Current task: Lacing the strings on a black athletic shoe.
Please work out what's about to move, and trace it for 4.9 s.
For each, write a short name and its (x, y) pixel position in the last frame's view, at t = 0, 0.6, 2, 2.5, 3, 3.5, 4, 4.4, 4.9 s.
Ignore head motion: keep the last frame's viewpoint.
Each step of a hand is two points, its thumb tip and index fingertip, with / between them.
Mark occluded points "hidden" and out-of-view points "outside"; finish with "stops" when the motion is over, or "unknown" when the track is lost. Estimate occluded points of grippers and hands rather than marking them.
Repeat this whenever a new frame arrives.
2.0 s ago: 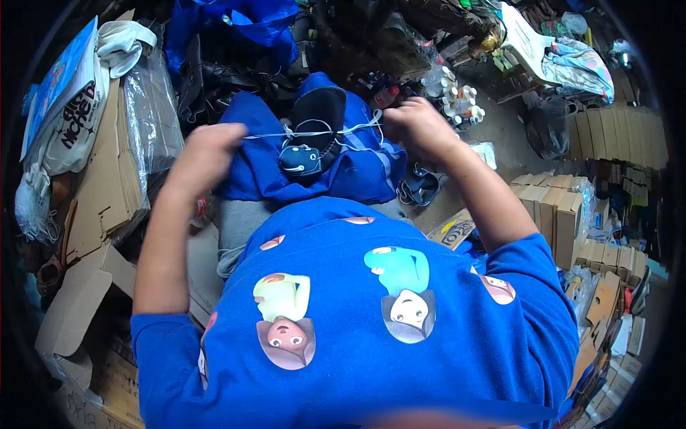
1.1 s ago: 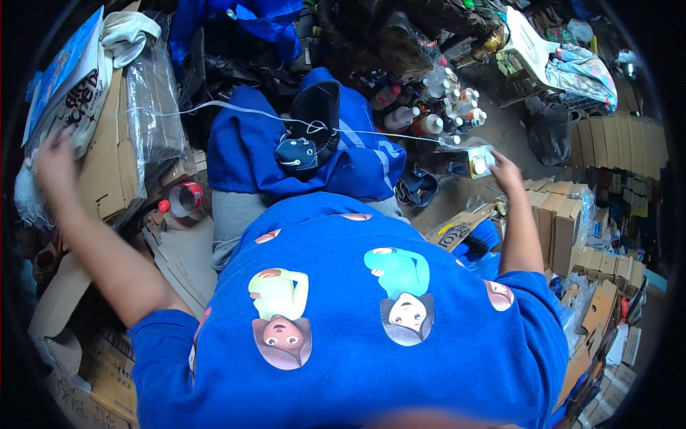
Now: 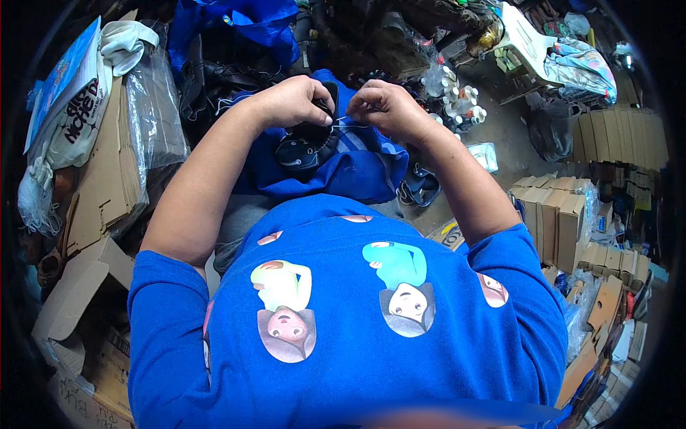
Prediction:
white string: (337, 125) (332, 128) (333, 127) (322, 125) (332, 128) (333, 129) (331, 130) (331, 130) (340, 134)
left hand: (326, 125)/(330, 114) (321, 127)/(333, 120) (325, 125)/(335, 118) (321, 121)/(328, 99) (286, 129)/(277, 123) (231, 76)/(224, 107) (309, 171)/(308, 143) (305, 173)/(307, 149) (335, 119)/(329, 91)
right hand: (358, 118)/(351, 110) (350, 139)/(342, 129) (351, 137)/(340, 129) (339, 128)/(334, 125) (365, 103)/(370, 102) (418, 98)/(417, 128) (343, 118)/(329, 83) (327, 113)/(340, 100) (366, 118)/(373, 114)

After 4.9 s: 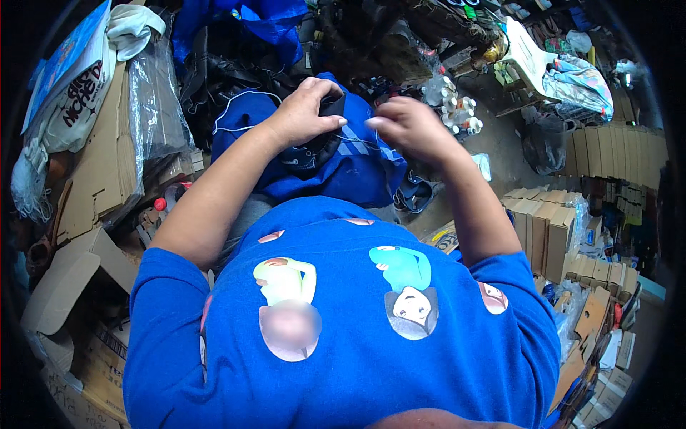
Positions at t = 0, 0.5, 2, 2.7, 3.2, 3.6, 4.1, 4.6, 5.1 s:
white string: (345, 137) (337, 134) (338, 134) (332, 127) stops
left hand: (341, 122)/(337, 93) (332, 114)/(336, 96) (326, 122)/(346, 107) (324, 119)/(343, 103) (292, 134)/(298, 129) (303, 129)/(308, 122) (300, 129)/(310, 124) (306, 130)/(314, 124) (314, 132)/(320, 124)
right hand: (372, 124)/(378, 120) (368, 135)/(369, 136) (359, 134)/(347, 127) (345, 132)/(341, 124) (350, 152)/(337, 134) (358, 143)/(339, 130) (360, 129)/(340, 125) (357, 133)/(340, 126) (347, 137)/(338, 124)

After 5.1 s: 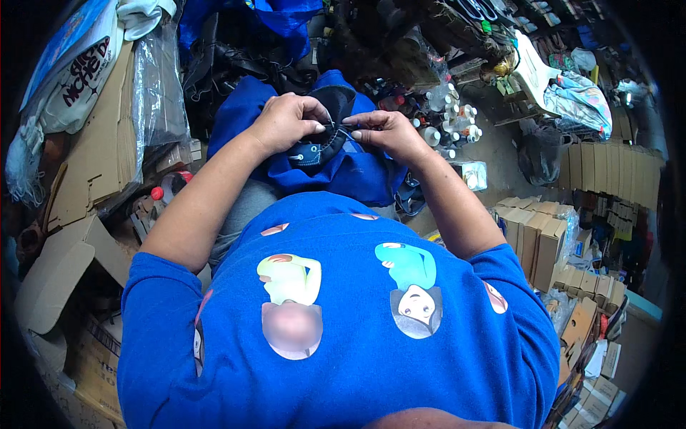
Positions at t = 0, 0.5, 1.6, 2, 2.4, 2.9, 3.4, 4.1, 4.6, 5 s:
white string: (339, 128) (336, 126) (335, 133) (337, 123) (328, 120) (343, 123) (338, 123) (324, 126) (332, 119) (338, 120)
left hand: (320, 130)/(327, 122) (315, 126)/(310, 122) (301, 128)/(306, 127) (307, 121)/(306, 118) (294, 124)/(298, 120) (332, 135)/(322, 153) (84, 121)/(77, 117) (259, 129)/(245, 131) (184, 123)/(180, 136) (290, 110)/(293, 65)
right hand: (353, 137)/(345, 123) (353, 125)/(357, 122) (361, 132)/(362, 129) (413, 61)/(397, 55) (328, 111)/(338, 104) (375, 121)/(354, 128) (473, 150)/(476, 142) (380, 127)/(388, 131) (409, 119)/(415, 125) (404, 110)/(398, 100)

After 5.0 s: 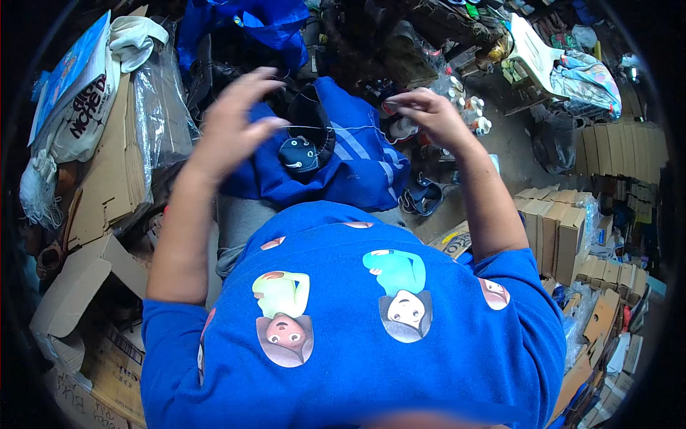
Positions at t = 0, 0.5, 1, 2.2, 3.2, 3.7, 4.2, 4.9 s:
black shoe: (308, 133) (310, 133) (312, 137) (311, 131) (313, 128) (318, 138) (319, 152) (320, 140)
white string: (329, 129) (336, 124) (335, 127) (320, 127) (319, 142) (319, 142) (329, 149) (325, 148)
left hand: (280, 123)/(277, 80) (330, 123)/(331, 116) (325, 126)/(333, 118) (261, 145)/(259, 135) (304, 172)/(305, 145) (305, 179)/(303, 163) (342, 129)/(341, 109) (330, 129)/(345, 119)
right hand: (399, 110)/(393, 100) (357, 125)/(349, 117) (351, 132)/(343, 123) (353, 138)/(355, 127) (344, 114)/(325, 67) (335, 120)/(349, 121) (340, 153)/(353, 158) (370, 145)/(354, 135)

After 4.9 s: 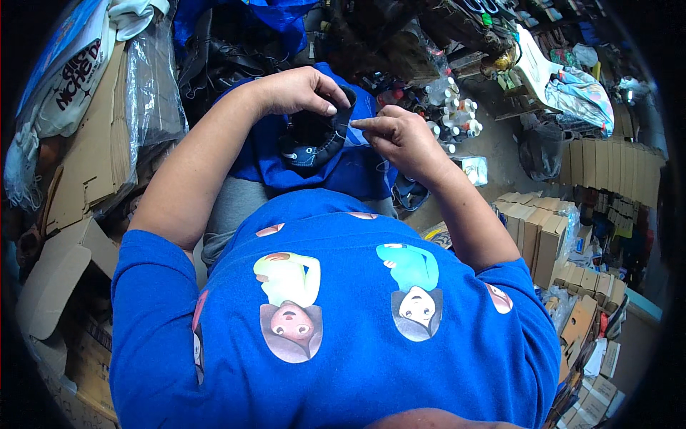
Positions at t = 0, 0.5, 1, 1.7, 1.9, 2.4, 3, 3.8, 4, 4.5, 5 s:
left hand: (333, 117)/(348, 108) (329, 116)/(349, 109) (334, 121)/(349, 111) (328, 119)/(348, 113) (332, 118)/(349, 112) (330, 123)/(348, 112) (301, 132)/(308, 122) (304, 128)/(312, 122) (303, 129)/(312, 123) (309, 128)/(318, 123) (309, 133)/(318, 120)
right hand: (372, 137)/(357, 125) (369, 128)/(355, 120) (367, 126)/(353, 121) (365, 131)/(352, 121) (365, 129)/(353, 121) (361, 127)/(350, 121) (354, 148)/(342, 130) (361, 128)/(345, 123) (361, 127)/(346, 122) (361, 131)/(346, 122) (355, 137)/(344, 120)

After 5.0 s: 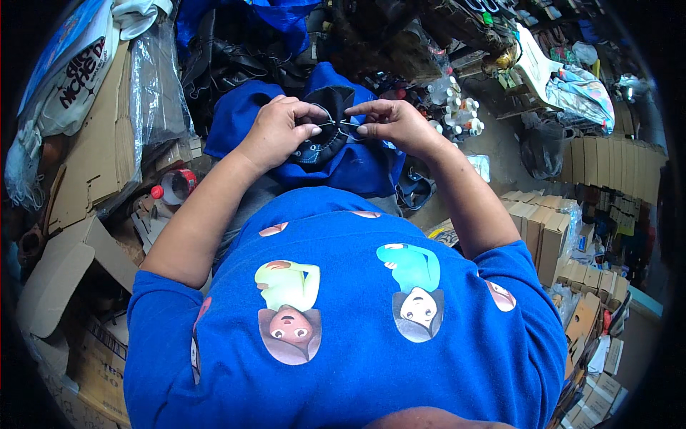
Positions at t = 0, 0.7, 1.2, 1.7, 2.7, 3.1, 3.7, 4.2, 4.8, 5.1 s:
left hand: (314, 131)/(322, 118) (318, 124)/(315, 118) (324, 121)/(321, 120) (250, 130)/(256, 125) (194, 99)/(194, 80) (295, 126)/(294, 115) (332, 121)/(329, 104) (333, 123)/(341, 117) (330, 117)/(339, 99) (274, 151)/(272, 135)
right hand: (359, 135)/(348, 118) (358, 127)/(362, 123) (378, 99)/(379, 88) (394, 120)/(391, 115) (437, 149)/(434, 127) (407, 118)/(407, 126) (364, 116)/(359, 110) (362, 133)/(355, 124) (353, 129)/(348, 128) (390, 122)/(382, 138)

